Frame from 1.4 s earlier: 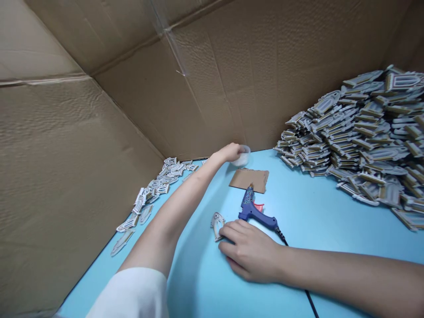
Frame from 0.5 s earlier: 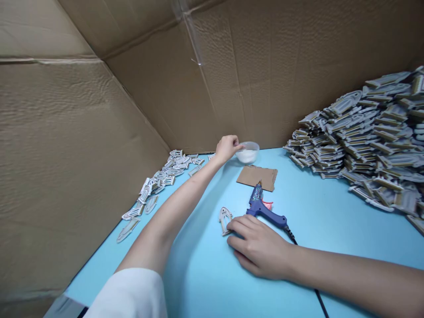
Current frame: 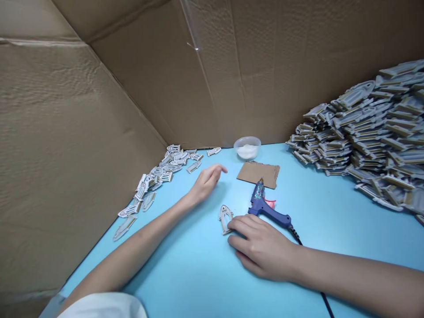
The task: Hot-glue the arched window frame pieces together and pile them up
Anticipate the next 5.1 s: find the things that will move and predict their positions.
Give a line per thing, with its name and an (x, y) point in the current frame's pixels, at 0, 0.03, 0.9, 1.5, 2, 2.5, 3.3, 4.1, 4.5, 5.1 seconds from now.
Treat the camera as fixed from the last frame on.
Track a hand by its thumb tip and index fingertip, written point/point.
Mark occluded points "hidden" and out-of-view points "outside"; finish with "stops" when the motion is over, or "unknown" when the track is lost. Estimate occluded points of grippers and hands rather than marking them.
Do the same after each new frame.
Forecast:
translucent window pane: hidden hidden (222, 220) (227, 221) (226, 221) (225, 231) (235, 252) (225, 236) (229, 248) (233, 258)
left hand: (220, 167)/(227, 173) (216, 172)/(225, 179) (217, 217)/(222, 214) (224, 214)/(218, 222) (228, 215)/(228, 216) (227, 221)/(227, 225) (234, 246)/(233, 252) (228, 224)/(229, 230) (233, 241)/(233, 242) (236, 256)/(233, 254)
right hand: (239, 251)/(235, 247) (239, 251)/(235, 246) (243, 249)/(225, 223) (240, 247)/(230, 241) (240, 246)/(231, 240) (241, 237)/(238, 236) (239, 249)/(248, 259) (247, 285)/(258, 293) (235, 253)/(243, 252) (240, 255)/(241, 263)

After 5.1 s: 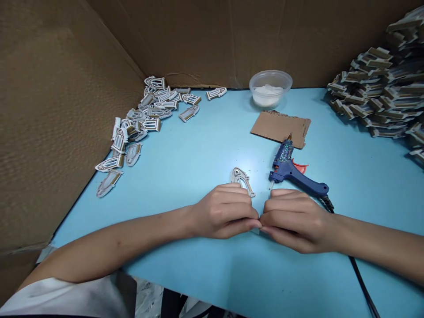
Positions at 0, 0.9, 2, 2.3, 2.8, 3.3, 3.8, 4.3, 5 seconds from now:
blue hot glue gun: (289, 170) (289, 170) (289, 170) (289, 170) (287, 165) (289, 167) (304, 168) (285, 179) (284, 181)
translucent window pane: (257, 229) (241, 189) (244, 189) (241, 188) (244, 189) stops
left hand: (263, 228)/(256, 224) (241, 176)/(239, 182) (244, 178)/(245, 178) (230, 184)/(239, 184) (234, 191)/(243, 194) (236, 193)/(254, 200) (237, 208)/(246, 177) (241, 198)/(243, 180) (242, 199)/(242, 182)
right hand: (265, 226)/(266, 233) (268, 261)/(267, 262) (260, 217)/(249, 206) (262, 217)/(250, 206) (289, 182)/(298, 171) (286, 175)/(290, 173) (297, 181)/(288, 184) (274, 188)/(283, 196) (271, 189)/(290, 193)

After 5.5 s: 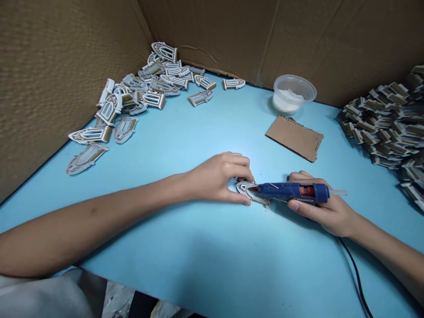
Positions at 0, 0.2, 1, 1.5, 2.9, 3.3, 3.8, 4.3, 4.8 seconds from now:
blue hot glue gun: (294, 192) (294, 192) (294, 192) (332, 163) (301, 188) (297, 188) (297, 192) (297, 191) (326, 165)
white arched window frame: (252, 193) (252, 193) (252, 193) (258, 196) (265, 193) stops
left hand: (252, 206)/(252, 185) (252, 206)/(252, 185) (253, 206)/(253, 185) (254, 217)/(271, 181) (252, 204)/(257, 180) (252, 201)/(256, 182) stops
right hand: (285, 201)/(300, 207) (284, 200)/(299, 206) (283, 201)/(295, 207) (330, 167)/(309, 179) (294, 200)/(298, 203) (290, 200)/(309, 205) (289, 202)/(311, 206) (288, 200)/(312, 205) (331, 173)/(301, 181)

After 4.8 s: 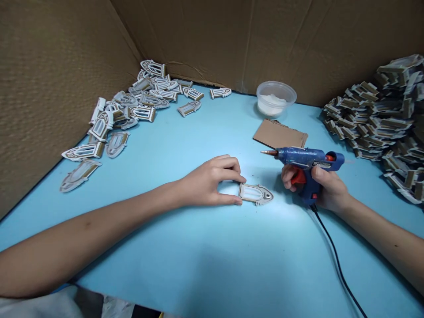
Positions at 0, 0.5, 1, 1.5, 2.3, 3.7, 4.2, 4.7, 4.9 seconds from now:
blue hot glue gun: (308, 162) (276, 160) (280, 166) (284, 173) stops
white arched window frame: (256, 193) (247, 189) (270, 142) outside outside hidden hidden hidden hidden
translucent window pane: (252, 193) (244, 189) (268, 145) hidden hidden hidden hidden hidden hidden
left hand: (243, 204)/(246, 185) (238, 201)/(232, 188) (268, 157)/(256, 151) outside outside (148, 133)/(154, 132) (161, 134)/(167, 135) (197, 171)/(202, 173) (216, 168)/(219, 170)
right hand: (309, 170)/(287, 179) (284, 171)/(290, 163) (316, 151)/(305, 162) (367, 140)/(343, 127) (305, 138)/(293, 141) (250, 196)/(234, 183) (181, 126)/(179, 115) (236, 192)/(222, 184) (241, 208)/(226, 200)

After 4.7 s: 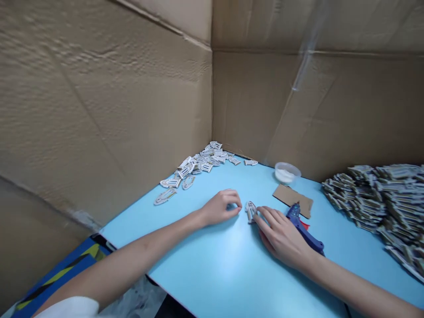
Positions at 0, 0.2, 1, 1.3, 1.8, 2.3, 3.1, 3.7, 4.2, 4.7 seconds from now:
white arched window frame: (251, 212) (254, 213) (260, 213) (260, 213) (265, 222) (259, 227) (258, 228) (255, 228) (261, 231) (263, 227)
translucent window pane: hidden hidden hidden hidden (264, 214) (258, 230) (256, 233) (255, 231) (262, 233) (264, 229)
left hand: (239, 207)/(241, 210) (252, 208)/(252, 210) (292, 176)/(289, 171) (296, 173)/(292, 169) (263, 209)/(265, 211) (260, 225)/(259, 225) (261, 228)/(257, 226) (247, 223)/(259, 224) (255, 232)/(262, 227) (258, 232)/(263, 224)
right hand: (263, 230)/(252, 222) (267, 242)/(256, 234) (266, 248)/(261, 237) (266, 249)/(262, 236) (269, 250)/(261, 239) (270, 258)/(261, 253) (270, 256)/(259, 244) (284, 231)/(276, 214) (312, 239)/(308, 231) (302, 234)/(298, 224)

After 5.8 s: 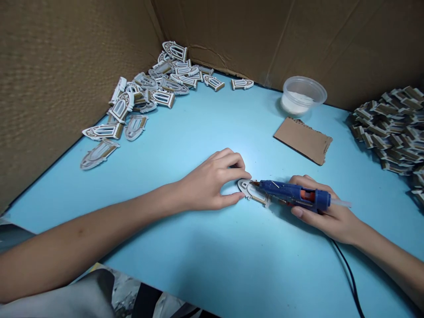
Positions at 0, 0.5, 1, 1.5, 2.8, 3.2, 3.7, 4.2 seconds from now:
blue hot glue gun: (297, 194) (294, 193) (295, 193) (295, 192) (329, 175) (328, 167) (322, 198) (297, 203)
white arched window frame: (254, 192) (252, 192) (253, 192) (253, 192) (254, 189) (251, 194) (248, 196) (251, 204)
translucent window pane: (256, 193) hidden hidden hidden (257, 190) (255, 194) (248, 193) (249, 200)
left hand: (244, 194)/(252, 182) (244, 194)/(252, 183) (246, 195)/(252, 183) (246, 194)/(252, 183) (243, 192)/(260, 175) (235, 192)/(257, 194) (235, 193)/(255, 185) (241, 200)/(254, 186)
right hand: (289, 205)/(290, 204) (289, 204)/(290, 204) (289, 204)/(288, 201) (290, 204)/(289, 200) (330, 188)/(305, 190) (329, 175)/(308, 183) (324, 215)/(301, 212) (291, 215)/(291, 216)

